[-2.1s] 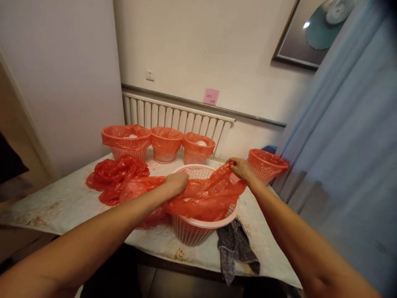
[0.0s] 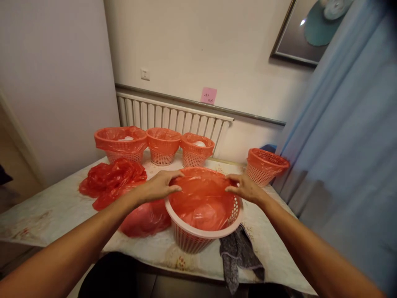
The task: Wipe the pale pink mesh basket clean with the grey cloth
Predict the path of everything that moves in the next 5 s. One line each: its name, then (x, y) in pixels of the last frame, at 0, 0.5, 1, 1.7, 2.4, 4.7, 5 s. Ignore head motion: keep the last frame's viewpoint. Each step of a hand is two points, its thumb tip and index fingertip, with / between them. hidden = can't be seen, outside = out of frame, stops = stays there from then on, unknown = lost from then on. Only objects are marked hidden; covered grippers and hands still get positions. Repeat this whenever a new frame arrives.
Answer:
pale pink mesh basket: (202, 212) (202, 212) (202, 212) (210, 211) (169, 146) (159, 158) (159, 158)
red plastic bag with white contents: (202, 199) (202, 203) (202, 203) (213, 198) (169, 138) (159, 153) (159, 153)
red plastic bag full of white stuffing: (146, 217) (146, 217) (146, 217) (146, 217) (148, 209) (142, 207) (142, 207)
left hand: (181, 187)/(187, 179) (172, 225)/(172, 231) (156, 213)/(162, 210) (164, 219)/(167, 206) (157, 220)/(160, 214) unknown
right hand: (225, 188)/(223, 184) (234, 249)/(231, 251) (232, 243)/(231, 248) (230, 214)/(232, 221) (176, 151)/(179, 157) (267, 167)/(267, 165) (262, 168)/(261, 169)

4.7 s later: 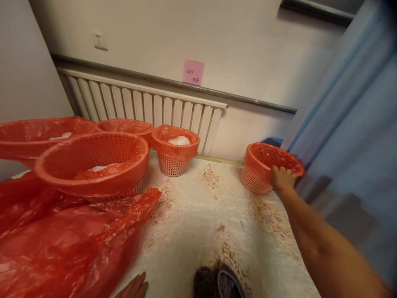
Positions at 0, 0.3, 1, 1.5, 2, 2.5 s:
pale pink mesh basket: (267, 170) (262, 179) outside outside hidden hidden
empty red plastic bag: (272, 161) (269, 168) outside outside outside outside
right hand: (272, 174)/(272, 171) (265, 179)/(264, 180) outside unknown

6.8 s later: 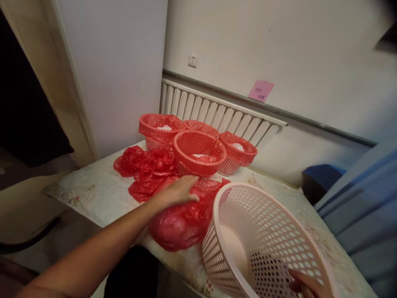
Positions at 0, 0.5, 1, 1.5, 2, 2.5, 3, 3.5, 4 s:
pale pink mesh basket: hidden (264, 252) (261, 254) (263, 278) (254, 256) stops
red plastic bag full of white stuffing: (181, 217) (179, 219) (213, 216) (333, 209) (282, 243) (298, 264) (297, 265) (280, 263) (268, 246)
left hand: (195, 197)/(197, 179) (193, 201)/(197, 204) unknown

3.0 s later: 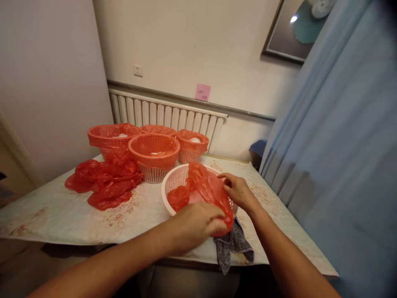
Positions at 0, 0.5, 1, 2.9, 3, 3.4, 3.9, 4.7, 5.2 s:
left hand: (220, 218)/(219, 221) (190, 184)/(190, 180) (157, 174)/(158, 169) unknown
right hand: (224, 184)/(215, 177) (205, 185)/(196, 163) (250, 194)/(244, 182) (223, 185)/(224, 187) (230, 182)/(230, 185) (215, 184)/(213, 179) (234, 220)/(240, 224) (242, 228)/(242, 218) (218, 223)/(219, 231)

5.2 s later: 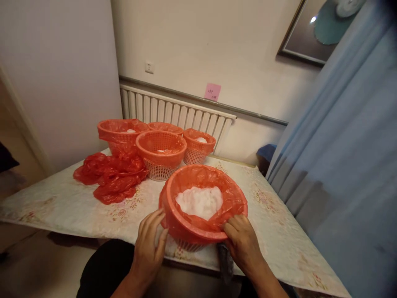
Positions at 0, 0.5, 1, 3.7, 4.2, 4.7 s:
pale pink mesh basket: (203, 209) (206, 184) (203, 168) stops
red plastic bag full of white stuffing: (203, 203) (208, 174) (205, 160) (207, 163) stops
left hand: (164, 230)/(166, 215) (151, 219)/(151, 216) (148, 220)/(151, 216) (104, 160)/(95, 156) (112, 167)/(111, 169) (121, 190)/(125, 189)
right hand: (225, 230)/(225, 238) (224, 190)/(223, 196) (208, 171)/(207, 171) unknown

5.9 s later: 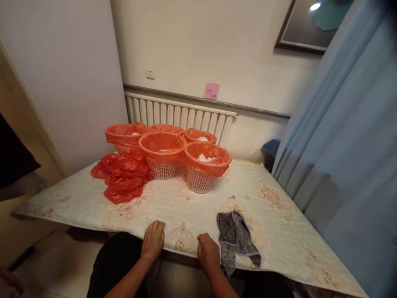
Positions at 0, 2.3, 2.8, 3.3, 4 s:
right hand: (203, 243)/(198, 242) (218, 205)/(211, 221) (218, 207)/(212, 222) (217, 206)/(211, 222) (214, 203)/(208, 218)

